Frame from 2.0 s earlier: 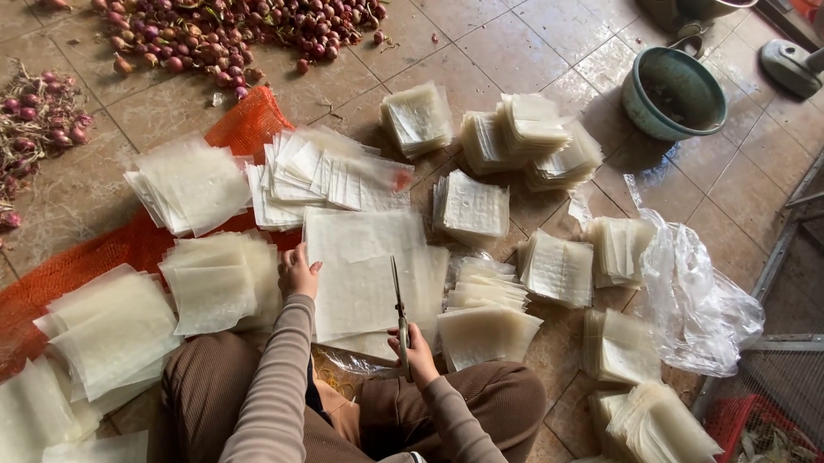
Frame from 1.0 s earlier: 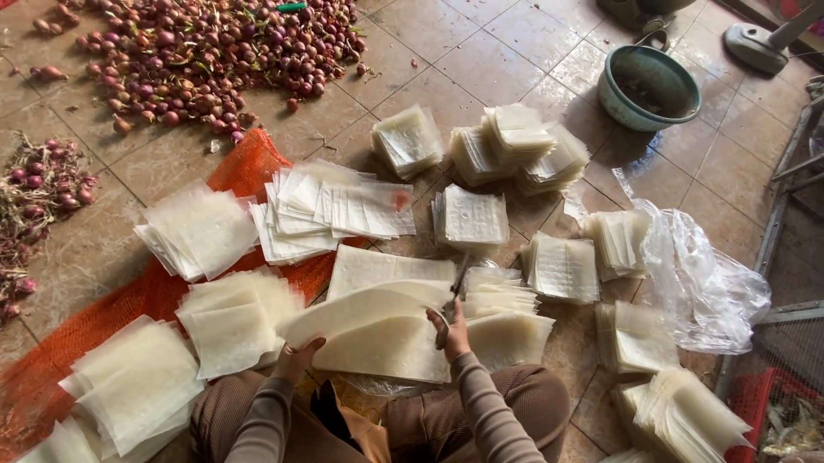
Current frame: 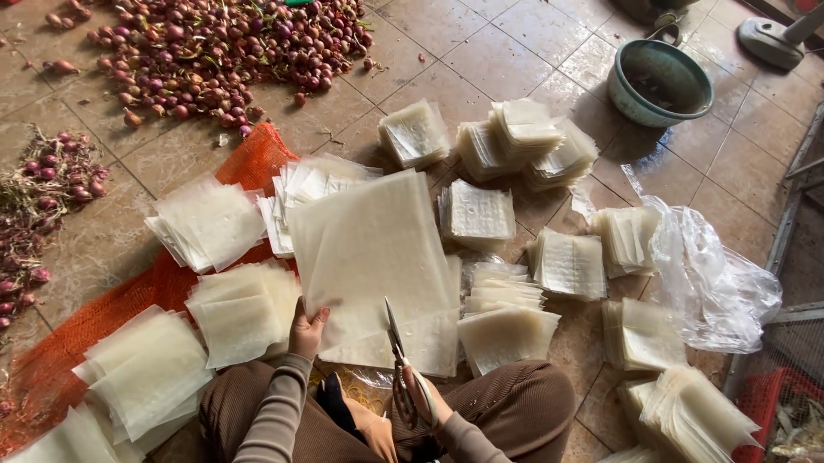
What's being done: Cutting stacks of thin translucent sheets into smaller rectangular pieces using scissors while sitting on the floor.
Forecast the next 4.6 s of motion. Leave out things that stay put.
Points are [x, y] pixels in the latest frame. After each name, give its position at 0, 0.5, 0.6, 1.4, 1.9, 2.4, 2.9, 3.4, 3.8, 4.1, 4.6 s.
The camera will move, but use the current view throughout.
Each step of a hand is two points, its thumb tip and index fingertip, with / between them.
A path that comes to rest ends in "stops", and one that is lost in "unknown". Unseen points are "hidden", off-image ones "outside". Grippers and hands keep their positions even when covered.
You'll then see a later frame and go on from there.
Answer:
large metal scissors: [399, 354] [402, 350] [399, 350] [395, 332] [397, 324] [401, 299] [446, 288] [402, 363] [402, 349] [394, 343] [376, 346]
thin bunch of translucent sheets: [371, 255] [384, 270] [384, 276] [380, 301] [373, 306] [352, 311] [376, 301] [350, 277] [367, 299] [367, 308] [327, 334]
left hand: [328, 311]/[319, 295] [339, 320]/[326, 294] [339, 324]/[326, 299] [344, 339]/[339, 319] [345, 342]/[340, 321] [341, 348]/[335, 329] [307, 345]/[327, 333] [305, 303]/[289, 291] [329, 318]/[314, 301] [329, 326]/[318, 306] [317, 346]/[304, 330]
right hand: [405, 367]/[397, 390] [397, 363]/[396, 375] [401, 355]/[391, 372] [411, 321]/[385, 357] [404, 309]/[391, 341] [410, 282]/[386, 300] [414, 300]/[416, 289] [412, 382]/[398, 381] [397, 373]/[397, 373] [387, 362]/[389, 361] [377, 348]/[374, 366]

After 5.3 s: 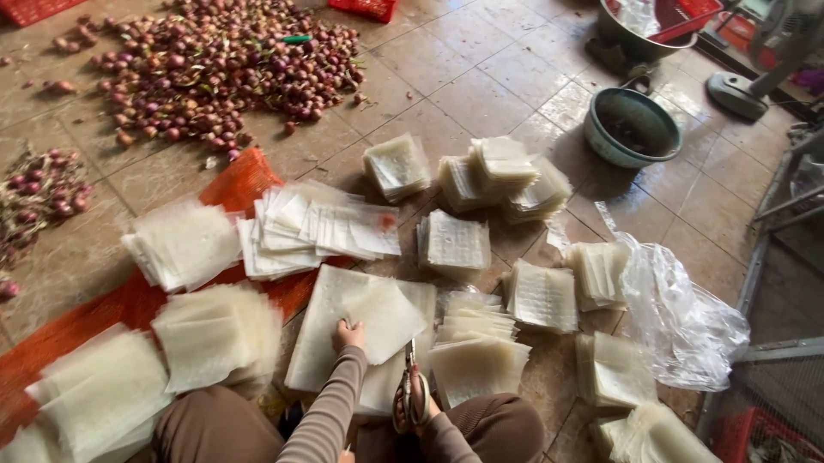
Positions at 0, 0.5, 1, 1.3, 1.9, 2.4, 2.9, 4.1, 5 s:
large metal scissors: [411, 379] [422, 392] [433, 405] [437, 410] [419, 405] [402, 399] [403, 396] [438, 311] [450, 385]
thin bunch of translucent sheets: [384, 319] [445, 228] [454, 228] stops
translucent half-sheet bunch: [390, 373] [390, 373] [390, 373] [390, 373] [390, 373] [390, 333] [392, 330] [359, 334] [333, 285]
left hand: [359, 322]/[350, 323] [420, 230]/[407, 219] [402, 278]/[404, 260] [380, 272]/[382, 266] [402, 330]/[404, 299] [378, 385]/[349, 390] [375, 378]/[371, 385] [318, 350]/[319, 336] [288, 327]/[278, 316]

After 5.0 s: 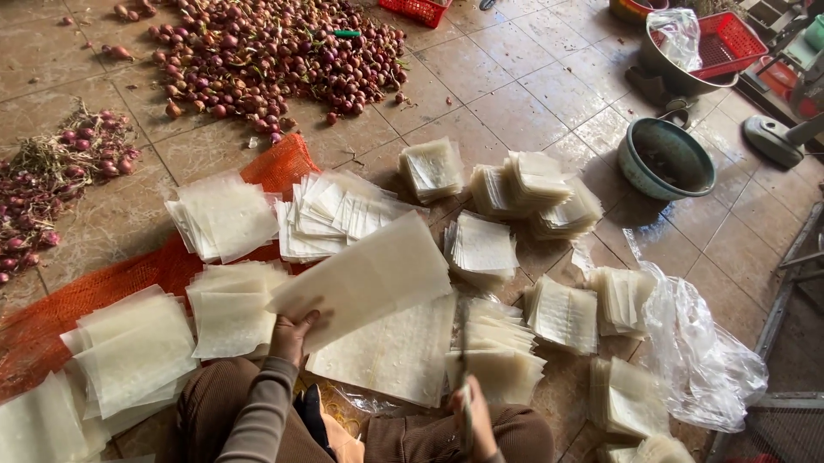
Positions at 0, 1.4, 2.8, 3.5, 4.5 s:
large metal scissors: [465, 392] [419, 374] [464, 378] [456, 382] [457, 371]
translucent half-sheet bunch: [363, 279] [404, 324] [415, 330] [430, 270] [503, 240]
stack of large translucent sheets: [393, 345] [393, 345] [393, 345] [393, 345] [441, 294]
left hand: [313, 315]/[304, 303] [351, 344]/[352, 322] [390, 341]/[384, 334] [390, 282]/[380, 272] [397, 300]/[382, 289]
right hand: [455, 383]/[463, 370] [420, 383]/[406, 405] [464, 393]/[438, 409] [460, 395]/[422, 414] [456, 386]/[434, 410]

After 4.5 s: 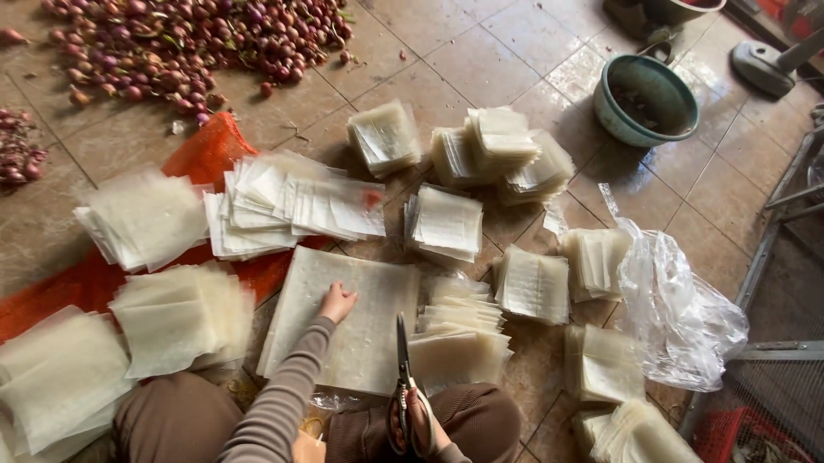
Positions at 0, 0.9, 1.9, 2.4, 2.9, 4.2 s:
large metal scissors: [404, 379] [478, 322] [470, 415] [470, 415] [470, 415] [483, 321]
stack of large translucent sheets: [345, 322] [336, 353] [325, 351] [318, 344] [374, 286] [343, 302]
left hand: [356, 293]/[341, 281] [349, 306]/[357, 324] [348, 303]/[354, 296] [287, 281]/[273, 258] [236, 297]/[234, 289] [294, 374]/[302, 375]
right hand: [416, 385]/[394, 411] [465, 329]/[498, 320] [355, 307]/[362, 289] [354, 310]/[343, 292] [431, 266]/[440, 248] [483, 347]/[502, 335]

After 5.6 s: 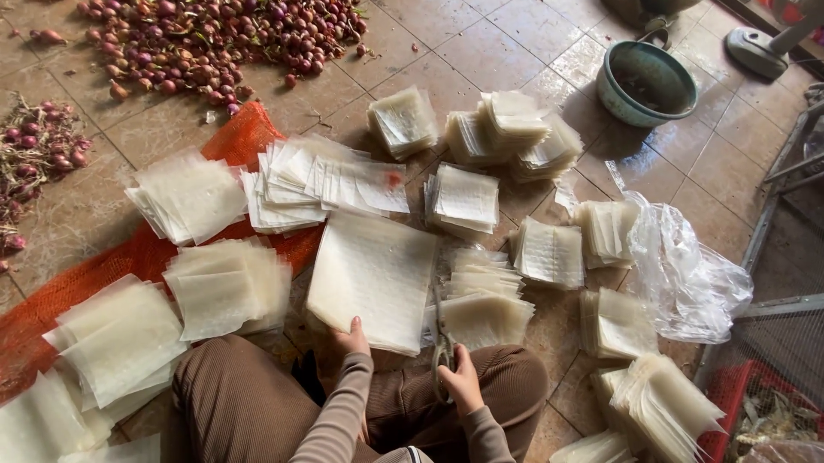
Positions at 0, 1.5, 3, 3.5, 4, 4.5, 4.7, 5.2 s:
large metal scissors: [442, 341] [400, 344] [402, 375] [386, 351] [381, 336] [365, 335] [366, 317] [357, 300]
stack of large translucent sheets: [373, 280] [339, 254] stops
thin bunch of translucent sheets: hidden hidden [357, 258] [367, 265] [368, 268] [354, 274] [354, 276] [346, 279]
left hand: [356, 321]/[336, 315] [330, 303]/[322, 295] [330, 295]/[306, 276] [322, 304]/[306, 276] [326, 311]/[318, 301] [320, 312]/[313, 304] [318, 321]/[311, 301] [328, 324]/[323, 317]
right hand: [442, 369]/[443, 348] [400, 349]/[397, 364] [422, 366]/[395, 387] [383, 361]/[383, 379] [383, 339]/[376, 358] [391, 321]/[366, 362] [398, 306]/[368, 339] [384, 280]/[369, 315]

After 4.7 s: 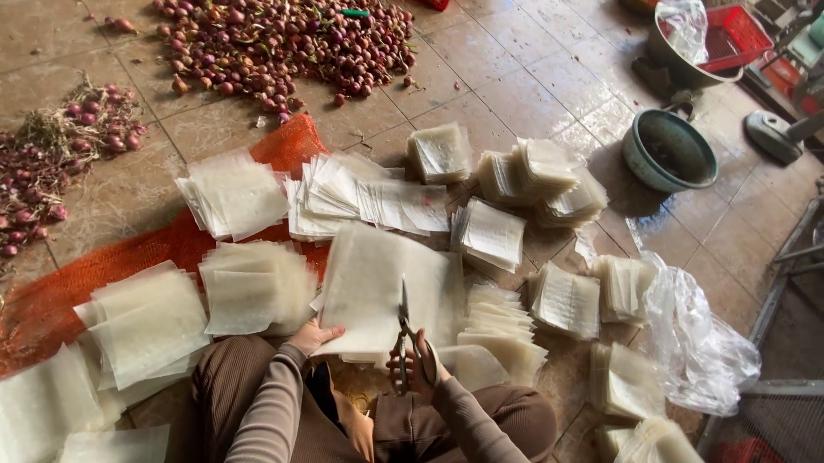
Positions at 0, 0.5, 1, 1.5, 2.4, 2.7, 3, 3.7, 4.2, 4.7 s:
large metal scissors: [406, 332] [406, 313] [416, 301] [464, 303] [404, 360] [404, 359] [397, 341] [435, 375] [421, 354] [443, 377]
thin bunch of translucent sheets: [382, 292] [374, 293] [371, 308] [396, 295] [396, 311] [394, 308] [356, 311] [394, 319] [390, 327] [402, 300]
left hand: [342, 330]/[337, 309] [350, 334]/[346, 327] [348, 345]/[345, 335] [355, 329]/[344, 320] [347, 317]/[343, 300] [347, 318]/[341, 299] [343, 326]/[335, 311] [364, 323]/[355, 301] [399, 310]/[391, 290] [378, 292]/[390, 275]
right hand: [426, 327]/[391, 356] [415, 300]/[394, 332] [419, 287]/[408, 297] [427, 307]/[425, 300] [415, 371]/[389, 377] [401, 365]/[392, 382] [394, 345]/[391, 370] [448, 372]/[419, 398] [400, 360]/[402, 360] [419, 391]/[423, 383]

